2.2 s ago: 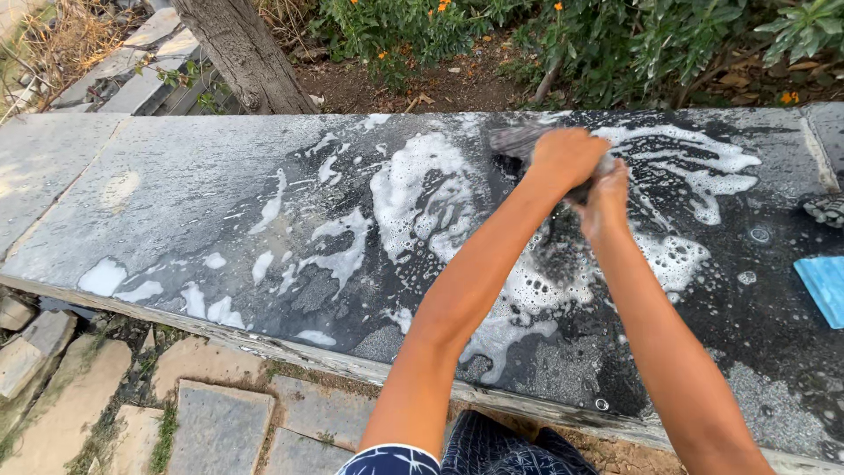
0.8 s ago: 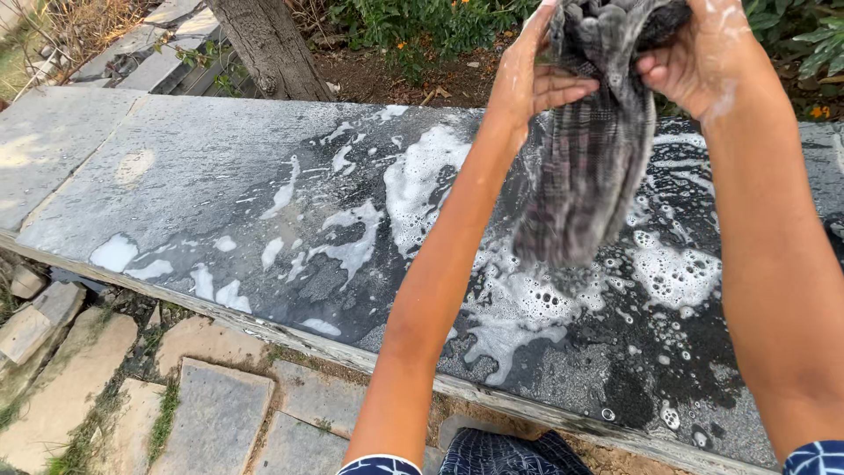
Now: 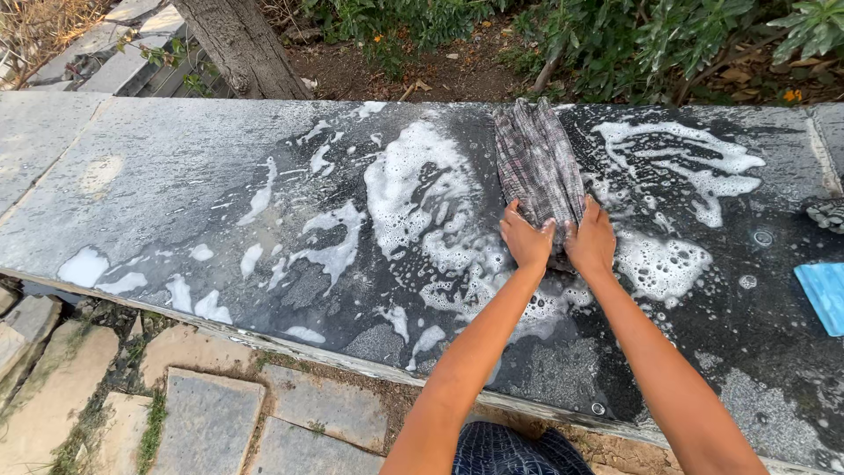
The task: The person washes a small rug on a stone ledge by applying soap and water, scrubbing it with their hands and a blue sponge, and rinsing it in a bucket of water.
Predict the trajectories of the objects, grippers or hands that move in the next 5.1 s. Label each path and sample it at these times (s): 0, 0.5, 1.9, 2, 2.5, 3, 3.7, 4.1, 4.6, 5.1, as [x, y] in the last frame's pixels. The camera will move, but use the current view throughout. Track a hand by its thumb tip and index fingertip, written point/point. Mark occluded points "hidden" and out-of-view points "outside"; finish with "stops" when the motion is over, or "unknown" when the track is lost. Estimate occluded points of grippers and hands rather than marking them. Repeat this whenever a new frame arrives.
grey and pink checked small rug: [541, 172] [588, 151] outside [593, 38] [573, 132] [598, 40] [569, 106] [548, 162] [535, 180] [534, 184]
left hand: [555, 225]/[513, 204] [662, 155]/[684, 128] [630, 24]/[616, 6] [558, 134]/[534, 100] [684, 122]/[691, 97] [561, 145]/[558, 105] [541, 73]/[549, 68] [505, 91]/[486, 93] [533, 233]/[495, 227] [533, 230]/[509, 214]
right hand: [569, 226]/[593, 202] [690, 158]/[656, 139] [638, 40]/outside [565, 148]/[570, 106] [631, 152]/[690, 143] [573, 142]/[602, 92] [657, 26]/[614, 46] [613, 68]/[608, 71] [566, 220]/[584, 187] [552, 214]/[564, 213]

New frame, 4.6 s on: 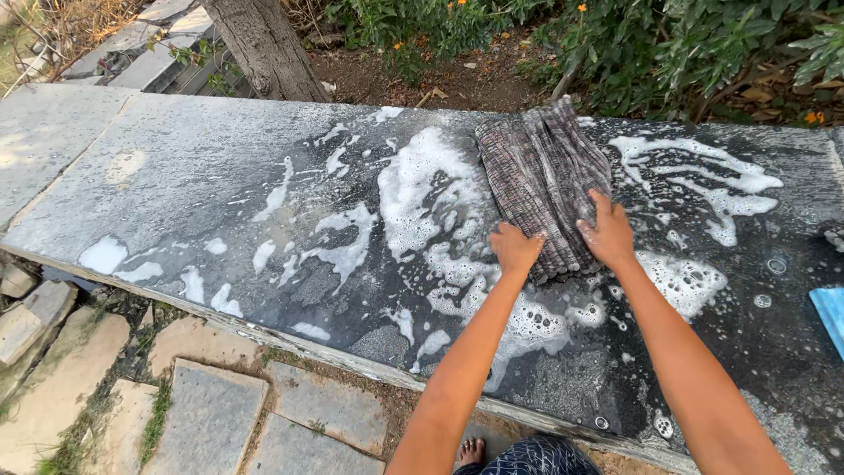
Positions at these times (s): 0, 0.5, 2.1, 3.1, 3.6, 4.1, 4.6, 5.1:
grey and pink checked small rug: [546, 182] [545, 186] hidden [648, 1] [524, 145] [561, 170] [547, 189] [554, 163]
left hand: [543, 235]/[504, 228] [542, 232]/[519, 216] unknown
right hand: [576, 224]/[596, 191] [563, 217]/[575, 217] [686, 38]/outside [617, 36]/outside [524, 174]/[530, 158] [599, 27]/[597, 28] [564, 235]/[589, 196] [608, 190]/[594, 190]

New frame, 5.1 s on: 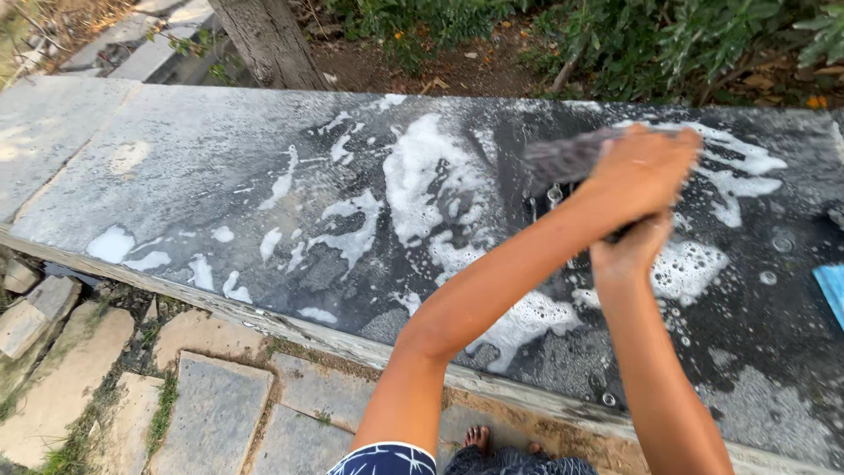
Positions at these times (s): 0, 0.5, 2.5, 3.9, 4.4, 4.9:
grey and pink checked small rug: [578, 158] [667, 30] [630, 22] [546, 199] [530, 179] [580, 170]
left hand: [675, 174]/[666, 159] [627, 92]/[644, 45] [566, 63]/[592, 19] [525, 191]/[489, 171] [550, 230]/[519, 214] [678, 183]/[687, 169]
right hand: [631, 187]/[615, 187] [658, 104]/[696, 71] [635, 41]/[679, 0] [586, 172]/[616, 150] [554, 232]/[567, 205] [656, 180]/[651, 160]

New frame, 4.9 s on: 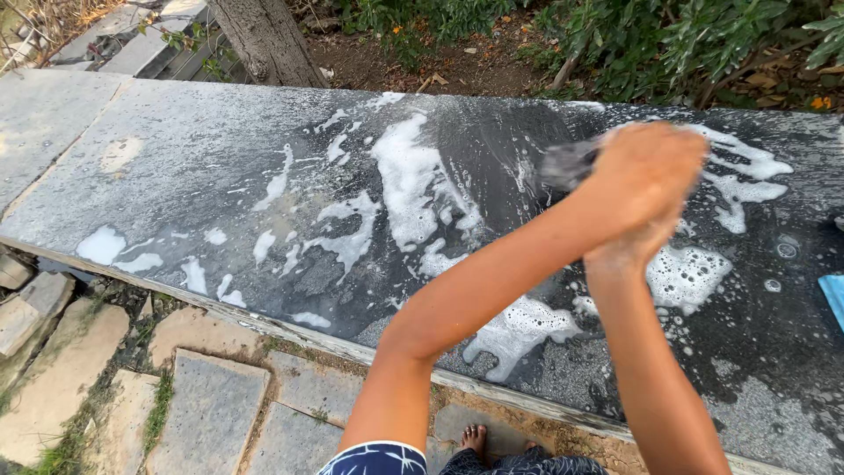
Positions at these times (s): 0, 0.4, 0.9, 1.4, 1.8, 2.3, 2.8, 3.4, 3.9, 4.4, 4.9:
grey and pink checked small rug: [575, 164] [690, 8] [537, 154] [700, 6] [522, 175] [523, 191] [510, 176] [525, 125] [520, 130] [532, 133] [534, 147]
left hand: [678, 176]/[687, 161] [654, 41]/[664, 4] [610, 156]/[610, 141] [644, 26]/outside [527, 239]/[508, 209] [488, 229]/[490, 220] [488, 237]/[495, 230] [520, 173]/[489, 94] [541, 156]/[542, 124] [518, 160]/[556, 139] [549, 124]/[548, 106]
right hand: [655, 173]/[649, 152] [674, 54]/outside [622, 155]/[609, 159] [676, 45]/outside [533, 249]/[534, 208] [544, 250]/[568, 208] [504, 274]/[505, 224] [525, 120]/[552, 98] [507, 117]/[532, 61] [564, 96]/[507, 25] [510, 83]/[520, 69]

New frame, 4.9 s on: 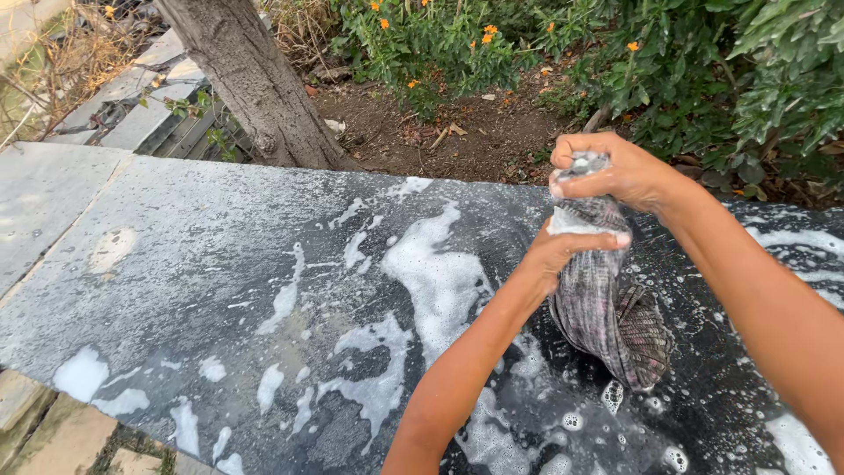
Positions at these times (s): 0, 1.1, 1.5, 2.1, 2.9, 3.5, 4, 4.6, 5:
grey and pink checked small rug: [596, 270] [561, 168] [526, 154] [460, 142] [484, 176] [514, 213] [560, 247] [591, 156] [592, 157]
left hand: [617, 242]/[607, 208] [583, 138]/[545, 129] [557, 168]/[538, 122] [478, 146]/[484, 125] [416, 152]/[441, 138] [509, 269]/[532, 217] [530, 301]/[569, 271] [540, 262]/[541, 254] [560, 304]/[570, 284]
right hand: [564, 192]/[576, 174] [538, 252]/[602, 219] [528, 211]/[546, 175] [509, 218]/[512, 151] [598, 203]/[572, 193] [555, 164]/[554, 162] [523, 141]/[528, 126] [710, 62]/[771, 43] [719, 53]/[762, 32]

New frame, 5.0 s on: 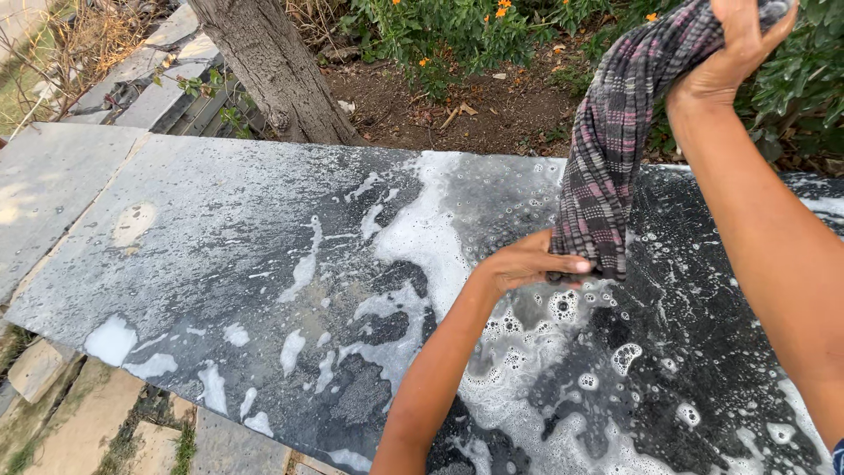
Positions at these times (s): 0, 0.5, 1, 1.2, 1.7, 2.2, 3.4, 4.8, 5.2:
grey and pink checked small rug: [613, 119] [594, 109] [589, 122] [530, 164] [511, 182] [538, 177] outside outside outside
left hand: [579, 264]/[588, 246] [589, 225]/[570, 208] [440, 164]/[460, 157] [405, 171]/[379, 169] [461, 203]/[434, 189] [547, 258]/[554, 240] outside [721, 255]/[696, 221] [842, 294]/outside
right hand: [748, 9]/outside [666, 66]/[684, 23] [699, 98]/[707, 33] [636, 145]/[634, 124] [546, 117]/[547, 128] [507, 121]/[508, 131] outside [822, 310]/outside outside

